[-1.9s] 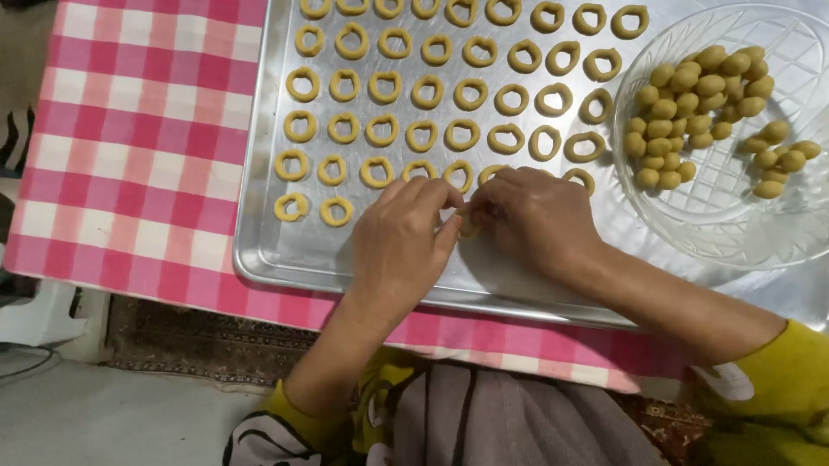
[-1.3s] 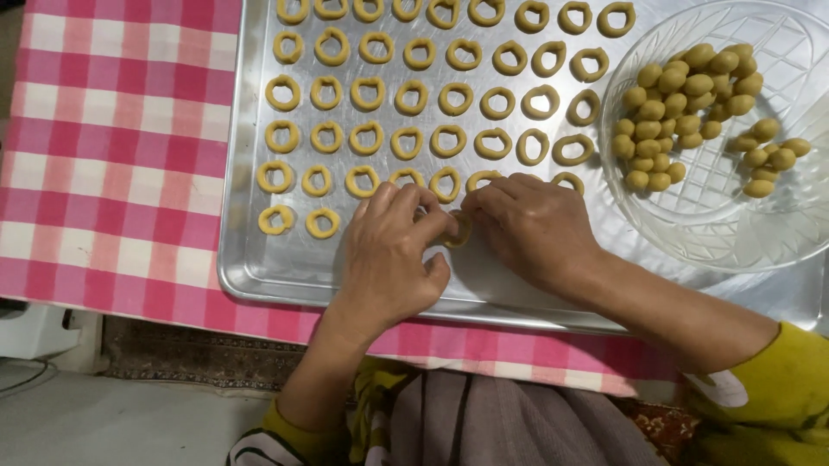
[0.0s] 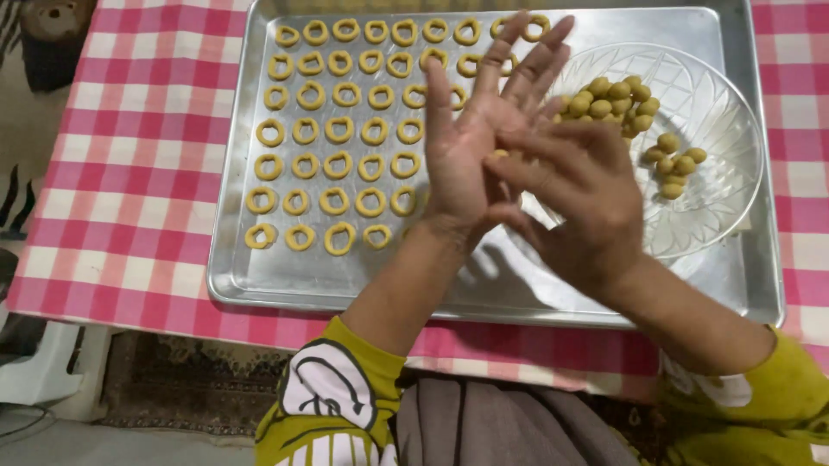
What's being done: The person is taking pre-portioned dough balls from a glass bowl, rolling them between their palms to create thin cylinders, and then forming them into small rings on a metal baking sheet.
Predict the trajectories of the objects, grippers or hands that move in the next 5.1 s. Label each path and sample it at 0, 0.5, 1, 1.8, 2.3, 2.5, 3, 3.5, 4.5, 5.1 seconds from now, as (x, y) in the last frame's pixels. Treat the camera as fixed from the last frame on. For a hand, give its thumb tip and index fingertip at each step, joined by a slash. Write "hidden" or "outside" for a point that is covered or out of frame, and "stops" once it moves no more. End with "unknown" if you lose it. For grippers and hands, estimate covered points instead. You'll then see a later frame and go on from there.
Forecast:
yellow dough piece: (497, 158) hidden hidden (475, 166) (489, 162) (495, 160) (471, 164) (450, 168) hidden (467, 160)
left hand: (426, 64)/(524, 13) (373, 101)/(473, 16) (384, 103)/(513, 21) (381, 94)/(504, 33) (379, 85)/(506, 42) (404, 83)/(541, 47) (379, 86)/(510, 41) (366, 89)/(495, 33) (372, 84)/(501, 35) (379, 84)/(507, 38)
right hand: (479, 218)/(494, 159) (457, 270)/(473, 132) (465, 275)/(493, 130) (468, 276)/(481, 134) (451, 303)/(431, 186) (488, 251)/(511, 93) (459, 287)/(456, 160) (453, 275)/(456, 151) (459, 317)/(438, 196) (469, 261)/(471, 132)

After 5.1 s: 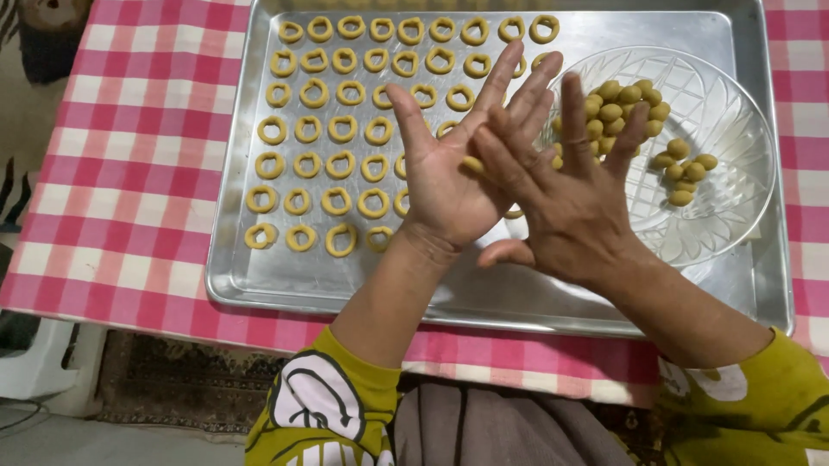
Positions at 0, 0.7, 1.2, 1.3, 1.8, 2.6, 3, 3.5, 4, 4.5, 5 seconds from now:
yellow dough piece: (475, 166) (494, 184) (460, 166) (461, 165) (465, 165) (471, 164) (488, 170) (509, 176) (550, 158) (569, 136) (516, 141)
left hand: (386, 86)/(518, 41) (400, 86)/(542, 54) (396, 85)/(531, 48) (399, 90)/(521, 56) (400, 86)/(527, 53) (406, 87)/(539, 50) (403, 82)/(540, 44) (428, 88)/(580, 73) (539, 116)/(574, 134) (575, 154)/(590, 138) (531, 118)/(531, 94)
right hand: (476, 270)/(480, 138) (503, 266)/(496, 116) (477, 287)/(458, 160) (471, 297)/(444, 184) (475, 301)/(447, 183) (477, 268)/(474, 132) (475, 286)/(460, 159) (532, 208)/(522, 98) (571, 127)/(580, 119) (576, 125)/(584, 119) (520, 187)/(533, 132)

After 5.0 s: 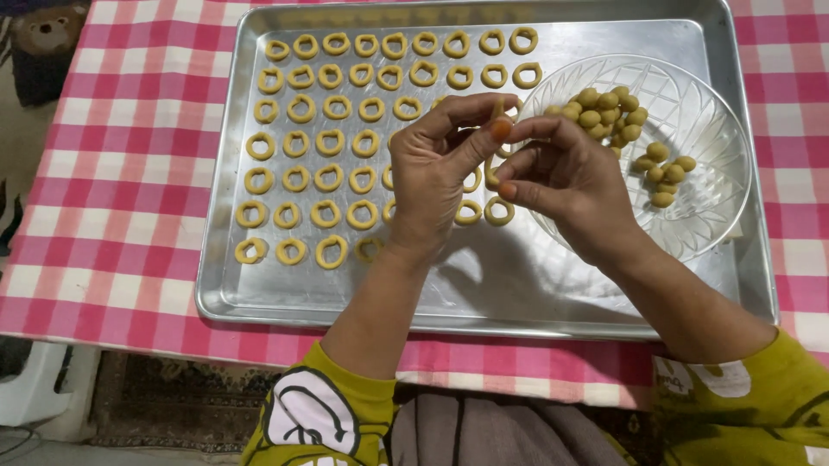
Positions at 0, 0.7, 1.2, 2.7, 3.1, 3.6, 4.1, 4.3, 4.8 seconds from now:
yellow dough piece: (494, 149) (511, 142) (529, 149) (448, 249) (446, 250) (449, 246) hidden hidden hidden
left hand: (505, 126)/(505, 103) (496, 119)/(489, 104) (518, 143)/(523, 130) (408, 245)/(423, 229) (416, 253)/(436, 251) (408, 251)/(439, 242) (531, 200)/(565, 173) (565, 129)/(571, 107) (394, 104)/(489, 49)
right hand: (500, 193)/(511, 140) (529, 154)/(537, 138) (539, 139)/(546, 123) (462, 239)/(451, 232) (458, 241)/(452, 237) (476, 201)/(480, 204) (552, 168)/(555, 160) (553, 166)/(559, 152) (456, 303)/(468, 143)

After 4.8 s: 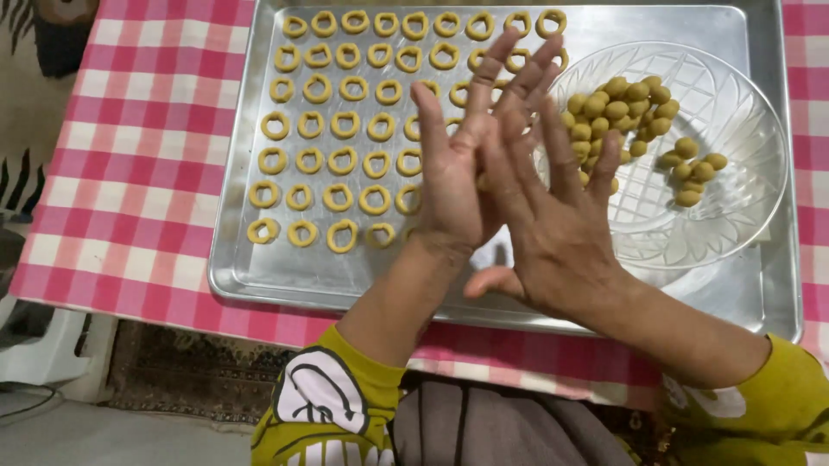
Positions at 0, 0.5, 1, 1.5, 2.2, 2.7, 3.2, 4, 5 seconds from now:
yellow dough piece: (483, 183) (491, 181) (499, 179) (507, 177) (503, 188) (494, 155) (497, 156) (501, 156) (482, 153)
left hand: (413, 88)/(515, 32) (430, 119)/(535, 42) (390, 98)/(495, 35) (422, 92)/(552, 56) (418, 82)/(548, 52) (421, 79)/(533, 40) (399, 85)/(515, 52) (402, 77)/(547, 45) (404, 82)/(535, 52)
right hand: (466, 294)/(487, 131) (471, 281)/(519, 111) (451, 303)/(467, 154) (471, 250)/(513, 96) (518, 224)/(482, 150) (502, 248)/(504, 127) (467, 327)/(448, 189) (504, 257)/(519, 84) (485, 260)/(475, 122)

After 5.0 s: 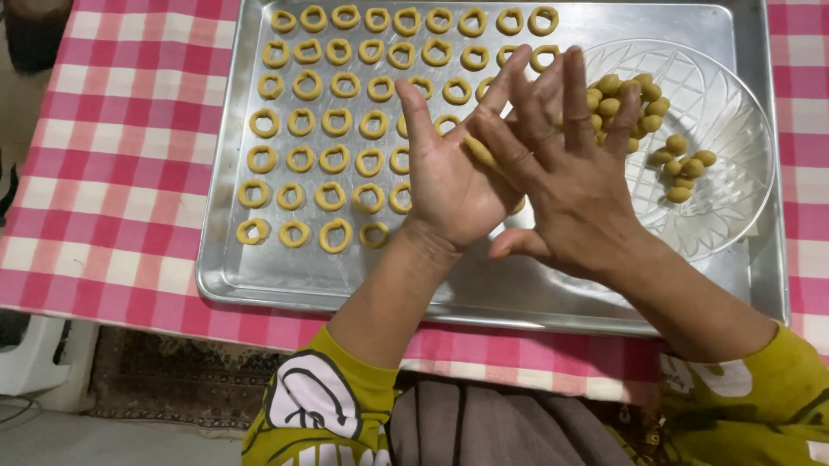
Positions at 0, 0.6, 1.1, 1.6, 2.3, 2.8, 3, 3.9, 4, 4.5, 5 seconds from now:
yellow dough piece: (481, 151) (473, 189) (498, 169) (483, 169) (462, 169) (445, 180) (464, 178) (436, 169) (441, 173) (445, 173) (463, 199)
left hand: (402, 79)/(533, 50) (393, 83)/(515, 47) (399, 81)/(544, 44) (394, 89)/(522, 47) (394, 88)/(529, 49) (386, 89)/(519, 40) (387, 88)/(529, 40) (388, 85)/(524, 40) (388, 86)/(526, 41) (392, 87)/(545, 36) (381, 81)/(524, 33)
right hand: (485, 260)/(474, 120) (464, 301)/(437, 182) (513, 246)/(519, 84) (468, 296)/(443, 166) (476, 279)/(454, 144) (469, 299)/(443, 177) (478, 274)/(445, 149) (471, 284)/(439, 159) (475, 295)/(448, 165) (478, 299)/(448, 166) (467, 301)/(428, 193)

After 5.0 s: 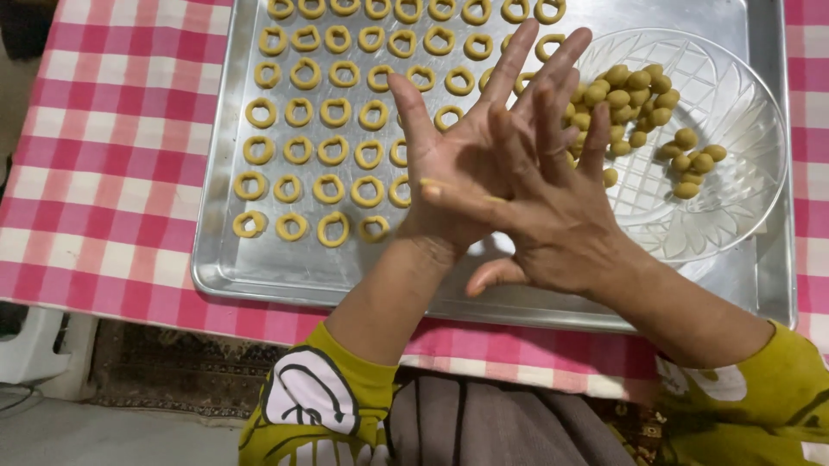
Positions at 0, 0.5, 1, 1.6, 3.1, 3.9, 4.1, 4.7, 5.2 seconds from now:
yellow dough piece: (466, 193) (483, 186) (439, 174) (485, 181) (584, 112) (548, 121) (548, 123) (559, 119) (563, 110)
left hand: (382, 68)/(532, 19) (392, 72)/(560, 29) (394, 75)/(536, 27) (403, 73)/(561, 33) (565, 136)/(573, 133) (547, 114)/(537, 85) (548, 111)/(533, 83) (553, 119)/(553, 110) (546, 118)/(540, 101)
right hand: (468, 298)/(430, 186) (506, 267)/(482, 113) (476, 295)/(444, 168) (505, 254)/(490, 101) (592, 111)/(598, 92) (547, 141)/(552, 114) (549, 142)/(551, 117) (577, 112)/(581, 86) (577, 121)/(595, 94)

